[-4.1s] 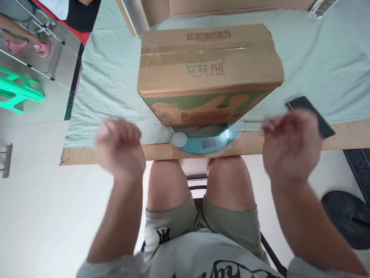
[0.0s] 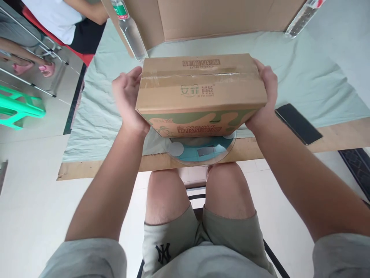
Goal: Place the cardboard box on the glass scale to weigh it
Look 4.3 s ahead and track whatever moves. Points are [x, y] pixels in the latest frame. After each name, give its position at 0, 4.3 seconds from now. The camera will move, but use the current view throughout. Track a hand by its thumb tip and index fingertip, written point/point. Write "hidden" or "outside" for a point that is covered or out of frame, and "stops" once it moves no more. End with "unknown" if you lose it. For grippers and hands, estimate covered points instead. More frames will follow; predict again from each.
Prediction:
right hand: [267, 67]/[241, 74] [246, 195]/[248, 211]

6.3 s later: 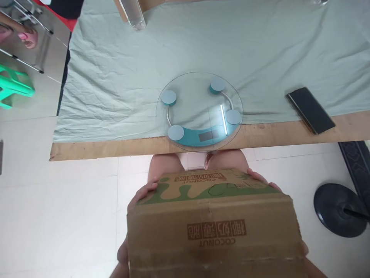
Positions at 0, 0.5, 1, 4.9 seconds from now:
brown cardboard box with green print: [214, 228] [214, 221] [216, 86] [224, 245]
right hand: [310, 256]/[273, 184] [275, 222]/[259, 177] [332, 65]/[312, 23] unknown

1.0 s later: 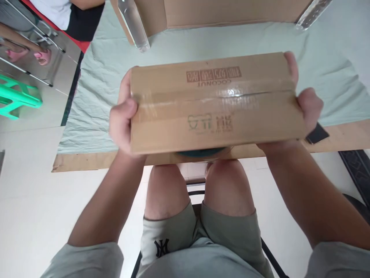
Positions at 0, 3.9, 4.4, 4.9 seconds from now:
brown cardboard box with green print: [214, 103] [226, 261] [202, 95] [204, 93]
left hand: [139, 78]/[145, 60] [49, 267]/[124, 167] unknown

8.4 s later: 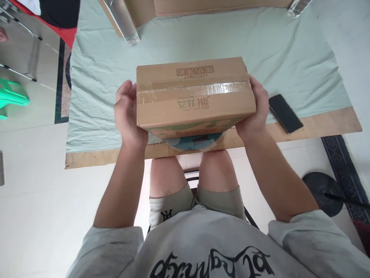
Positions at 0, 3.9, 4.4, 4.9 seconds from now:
brown cardboard box with green print: [194, 97] [196, 88] [197, 86] [198, 85]
left hand: [126, 97]/[138, 94] [140, 76]/[144, 62] [135, 80]/[139, 75] [178, 205]/[174, 220]
right hand: [258, 86]/[239, 86] [248, 73]/[239, 55] [259, 70]/[231, 69] [219, 202]/[226, 213]

